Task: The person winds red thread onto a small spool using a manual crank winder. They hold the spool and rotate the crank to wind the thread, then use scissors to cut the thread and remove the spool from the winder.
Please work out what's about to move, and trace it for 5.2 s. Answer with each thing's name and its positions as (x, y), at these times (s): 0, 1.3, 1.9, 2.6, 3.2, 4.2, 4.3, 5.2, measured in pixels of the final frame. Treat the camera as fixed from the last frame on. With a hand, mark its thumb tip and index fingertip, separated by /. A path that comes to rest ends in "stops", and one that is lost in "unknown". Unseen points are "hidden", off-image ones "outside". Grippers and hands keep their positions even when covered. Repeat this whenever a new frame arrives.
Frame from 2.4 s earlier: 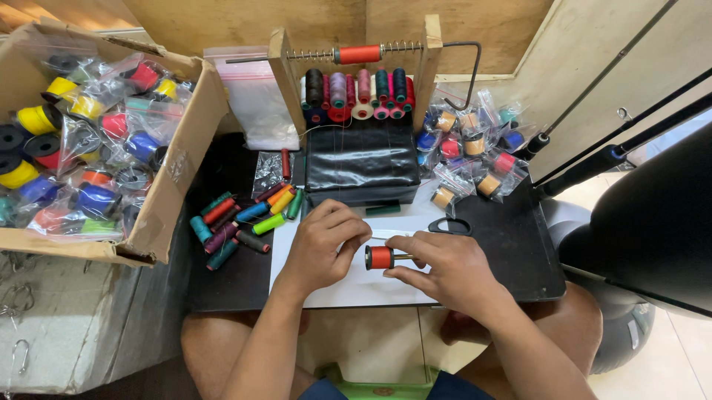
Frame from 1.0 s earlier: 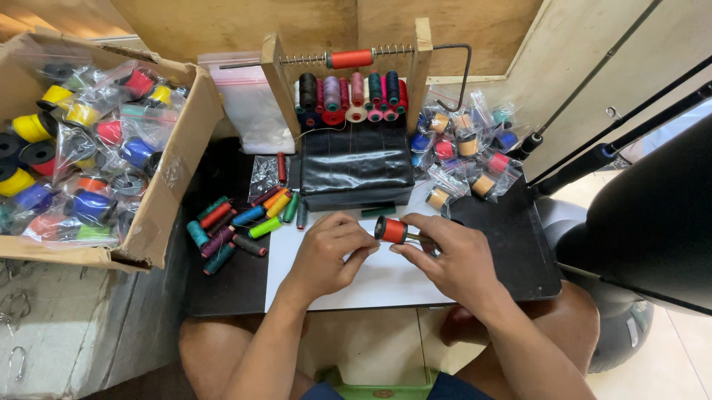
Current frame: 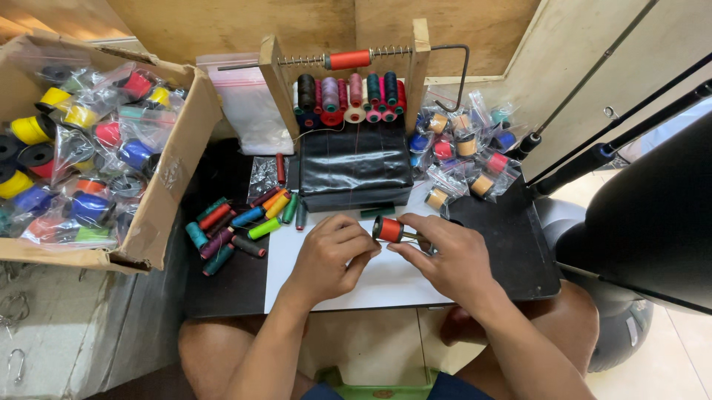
small red thread spool on metal winder: (389, 230) (389, 238) (376, 257) (392, 232) (370, 273) (368, 275) (367, 278) (378, 242)
right hand: (394, 245)/(396, 218) (393, 254)/(394, 224) (388, 263)/(385, 243) (399, 247)/(401, 219) (381, 278)/(378, 259) (378, 282)/(379, 262) (376, 288)/(376, 263) (392, 256)/(392, 236)

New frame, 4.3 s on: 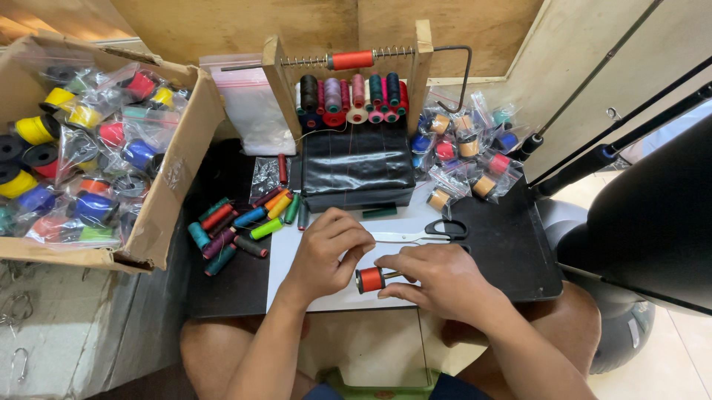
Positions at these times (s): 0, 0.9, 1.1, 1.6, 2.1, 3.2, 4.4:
small red thread spool on metal winder: (369, 279) (380, 243) (371, 277) (389, 240) (383, 250) (378, 267) (386, 249)
right hand: (378, 288)/(378, 264) (394, 256)/(394, 236) (383, 285)/(384, 265) (396, 255)/(396, 227) (392, 262)/(392, 241) (389, 272)/(385, 251) (392, 263)/(390, 234)

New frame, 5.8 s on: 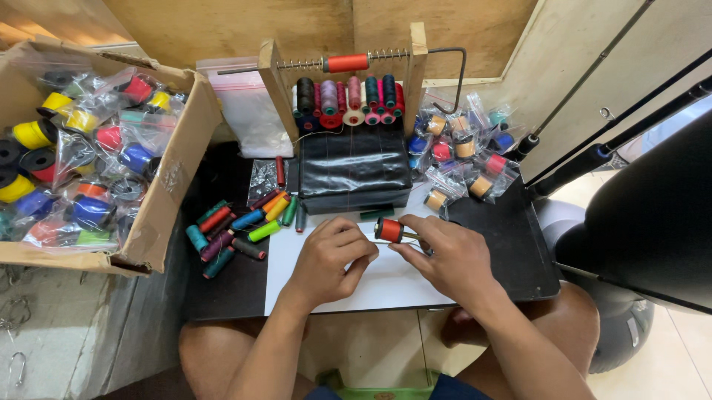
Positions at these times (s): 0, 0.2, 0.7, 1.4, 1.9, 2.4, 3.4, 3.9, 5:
small red thread spool on metal winder: (389, 230) (385, 238) (378, 257) (377, 255) (387, 238) (377, 254) (381, 249) (386, 247) (389, 236)
left hand: (371, 251)/(374, 258) (367, 247)/(374, 255) (363, 238)/(366, 245) (362, 241)/(365, 249) (368, 246)/(370, 253) (365, 243)/(370, 252) (365, 238)/(367, 248) (364, 240)/(366, 247) (369, 247)/(372, 251)
right hand: (397, 245)/(398, 221) (396, 252)/(394, 231) (385, 267)/(384, 245) (388, 263)/(386, 244) (394, 252)/(394, 229) (388, 263)/(386, 245) (392, 260)/(390, 241) (394, 260)/(392, 235) (395, 250)/(397, 226)

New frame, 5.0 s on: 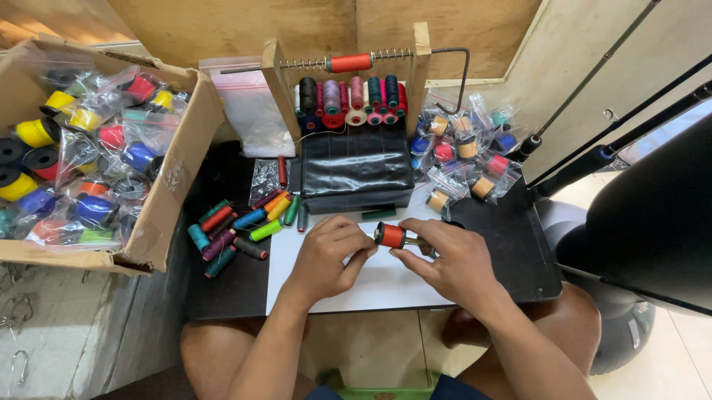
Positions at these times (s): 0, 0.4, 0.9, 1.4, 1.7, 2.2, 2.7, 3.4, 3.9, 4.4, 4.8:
small red thread spool on metal winder: (390, 236) (382, 252) (387, 241) (377, 260) (381, 260) (396, 227) (380, 258) (388, 259) (394, 226) (374, 277) (385, 252)
left hand: (370, 247)/(374, 251) (369, 246)/(372, 255) (370, 245)/(371, 252) (370, 241)/(374, 248) (368, 240)/(373, 244) (378, 256)/(381, 264) (375, 251)/(377, 257) (372, 244)/(375, 249) (377, 256)/(380, 263) (368, 248)/(372, 254) (367, 249)/(367, 257)
right hand: (397, 250)/(399, 226) (392, 261)/(389, 241) (394, 255)/(394, 231) (388, 268)/(386, 249) (388, 271)/(385, 247) (402, 242)/(405, 217) (392, 264)/(389, 246) (394, 277)/(390, 246) (399, 240)/(404, 216) (385, 283)/(382, 262) (392, 268)/(389, 240)

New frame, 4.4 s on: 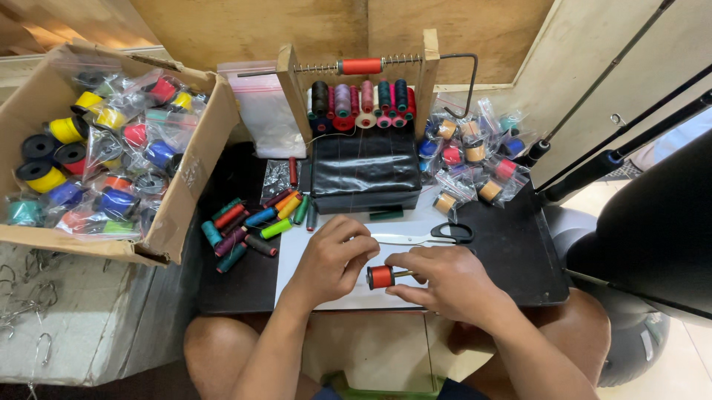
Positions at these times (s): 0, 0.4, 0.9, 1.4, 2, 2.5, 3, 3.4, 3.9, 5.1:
small red thread spool on metal winder: (380, 277) (391, 252) (396, 233) (377, 277) (396, 235) (378, 273) (387, 261) (396, 233) (375, 280) (382, 270)
left hand: (374, 248)/(378, 254) (373, 250)/(373, 257) (381, 258)/(383, 263) (374, 250)/(376, 256) (382, 258)/(386, 262) (377, 257)/(378, 264) (379, 254)/(382, 260) (383, 260)/(386, 266) (375, 244)/(378, 249) (379, 243)/(383, 249)
right hand: (391, 283)/(388, 262) (398, 268)/(395, 240) (403, 247)/(403, 224) (389, 284)/(387, 267) (401, 249)/(405, 225) (390, 281)/(390, 262) (394, 277)/(392, 249) (403, 247)/(405, 225) (386, 289)/(383, 266) (392, 277)/(386, 257)

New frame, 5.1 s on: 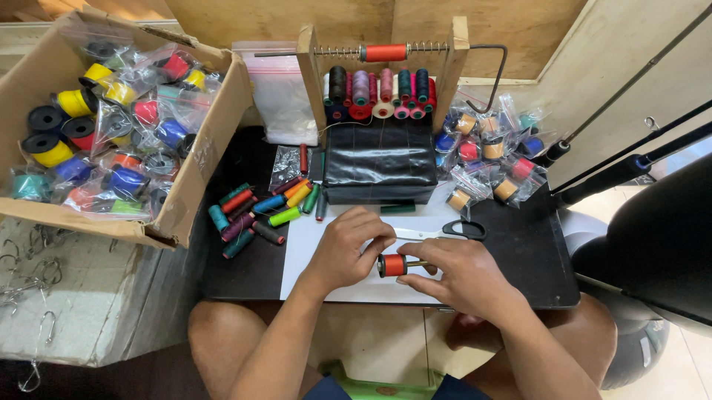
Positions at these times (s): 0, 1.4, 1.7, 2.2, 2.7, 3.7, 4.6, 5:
small red thread spool on metal winder: (393, 264) (381, 240) (389, 248) (383, 237) (392, 241) (391, 230) (393, 235) (386, 236)
left hand: (392, 236)/(395, 242) (388, 246)/(384, 237) (403, 261)/(398, 240) (388, 249)/(383, 231) (395, 256)/(391, 243) (395, 240)/(392, 231) (393, 245)/(392, 239) (401, 249)/(387, 233)
right hand: (403, 272)/(398, 251) (404, 255)/(396, 229) (405, 269)/(399, 227) (399, 265)/(396, 224) (398, 258)/(397, 227) (401, 247)/(402, 231) (398, 254)/(400, 224) (395, 254)/(394, 229)

